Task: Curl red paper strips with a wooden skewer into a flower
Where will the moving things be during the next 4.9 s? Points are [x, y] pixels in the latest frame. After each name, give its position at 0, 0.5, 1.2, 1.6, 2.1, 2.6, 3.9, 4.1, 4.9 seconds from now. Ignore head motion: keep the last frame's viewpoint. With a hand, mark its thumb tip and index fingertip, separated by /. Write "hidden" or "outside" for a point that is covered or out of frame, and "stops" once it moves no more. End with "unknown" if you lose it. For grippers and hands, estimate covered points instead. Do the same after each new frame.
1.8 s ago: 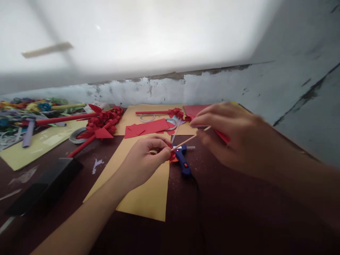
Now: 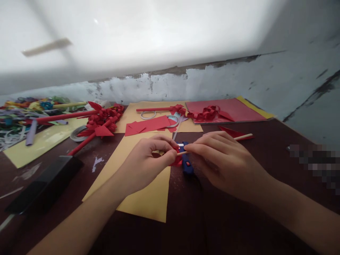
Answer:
left hand: [180, 153]/[178, 165] [181, 153]/[177, 160] [181, 151]/[179, 159] [178, 148]/[181, 154] [179, 149]/[181, 156] [183, 156]/[179, 158] [179, 154]/[177, 163] [180, 155]/[178, 166] [182, 160]/[182, 166]
right hand: [192, 154]/[186, 150] [193, 150]/[187, 145] [195, 148]/[189, 144] [196, 148]/[190, 145] [195, 149]/[189, 145] [194, 150]/[188, 146] [196, 153]/[186, 152] [193, 156]/[184, 150] [191, 159]/[186, 155]

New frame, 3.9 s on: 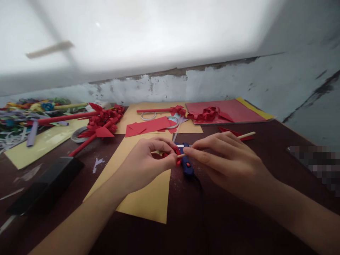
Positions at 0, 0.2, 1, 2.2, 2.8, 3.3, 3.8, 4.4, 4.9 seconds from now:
wooden skewer: [182, 156] [184, 156] [183, 159] [186, 159] [185, 159] [186, 159] [187, 158] [188, 158] [196, 148]
left hand: [179, 156]/[177, 164] [180, 156]/[179, 167] [182, 161]/[183, 167] [182, 157]/[182, 170] [182, 160]/[184, 169] [184, 159]/[184, 167] [186, 161]/[184, 166] [185, 158]/[184, 165] [184, 147]/[181, 163]
right hand: [196, 154]/[186, 153] [193, 157]/[184, 152] [191, 160]/[186, 156] [197, 160]/[189, 157] [197, 160]/[189, 158] [199, 158]/[190, 159] [200, 156]/[191, 159] [201, 157]/[192, 158] [209, 149]/[202, 151]

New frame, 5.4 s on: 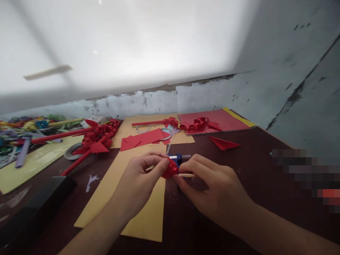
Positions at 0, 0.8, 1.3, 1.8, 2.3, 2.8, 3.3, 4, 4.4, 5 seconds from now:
wooden skewer: [189, 175] [192, 175] [192, 178] [193, 182] [193, 185] [193, 190] [196, 191] [199, 199] [201, 200] [204, 179]
left hand: [172, 158]/[173, 173] [171, 164]/[177, 171] [174, 167]/[179, 173] stops
right hand: [178, 173]/[179, 176] [176, 174]/[178, 170] [179, 173]/[179, 170] [180, 174]/[178, 169] [177, 174]/[178, 168] [177, 173]/[178, 168] [175, 172]/[180, 169] [176, 173]/[183, 174] [179, 175]/[183, 176] [191, 176]/[183, 166]

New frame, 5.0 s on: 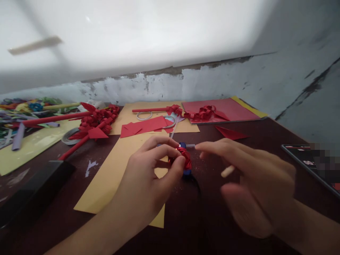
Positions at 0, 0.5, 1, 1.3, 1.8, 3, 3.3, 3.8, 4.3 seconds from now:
wooden skewer: [229, 171] [192, 165] [190, 165] [189, 165] [188, 165] [208, 120] [205, 118] [204, 118] [200, 116]
left hand: [183, 156]/[187, 165] [183, 159]/[188, 168] [184, 159]/[189, 172] [184, 160]/[188, 172] [185, 163]/[189, 174] [185, 152]/[191, 162] [184, 152]/[193, 162] [183, 151]/[189, 163] [184, 152]/[188, 166]
right hand: [210, 166]/[198, 154] [200, 158]/[206, 168] [198, 160]/[200, 166] [197, 160]/[199, 165] [195, 161]/[198, 165] [183, 163]/[186, 160] [185, 162]/[186, 158] stops

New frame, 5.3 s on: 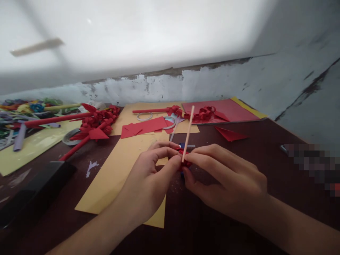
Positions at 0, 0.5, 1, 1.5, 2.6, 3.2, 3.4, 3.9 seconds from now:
wooden skewer: [188, 133] [194, 145] [194, 145] [194, 145] [186, 143] [197, 148] [197, 149] [196, 151]
small red curled paper flower: [184, 158] [179, 158] [181, 157] [183, 158] [173, 157] [173, 155] stops
left hand: [185, 153]/[188, 166] [183, 159]/[186, 166] [183, 160]/[185, 167] [185, 158]/[187, 167] [175, 158]/[179, 164] [173, 156]/[179, 161] [173, 153]/[179, 164] [175, 155]/[180, 163]
right hand: [189, 164]/[185, 161] [192, 166]/[183, 161] [186, 163]/[185, 162] [189, 164]/[190, 163] [195, 146]/[183, 147] [191, 151]/[193, 154] [191, 151]/[192, 154] [188, 155]/[194, 155]

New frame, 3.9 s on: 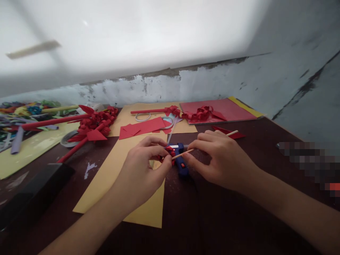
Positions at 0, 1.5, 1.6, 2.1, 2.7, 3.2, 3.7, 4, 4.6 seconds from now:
wooden skewer: [191, 150] [195, 122] [197, 121] [201, 116] [203, 117] [221, 120] [219, 122] [218, 123] [211, 124]
small red curled paper flower: [168, 154] [174, 156] [177, 157] [179, 157] [179, 156] [176, 152] [175, 151] [173, 153] [172, 152]
left hand: [170, 155]/[175, 163] [176, 151]/[181, 160] [177, 151]/[183, 159] [179, 155]/[183, 162] [181, 158]/[180, 164] [177, 158]/[178, 163] [175, 158]/[179, 162] [175, 158]/[178, 164] [171, 158]/[177, 162]
right hand: [183, 154]/[189, 155] [177, 163]/[181, 155] [176, 162]/[181, 155] [180, 159]/[182, 158] [181, 163]/[183, 163] [185, 140]/[187, 151] [187, 143]/[184, 153] [186, 146]/[182, 150] [185, 141]/[184, 147]

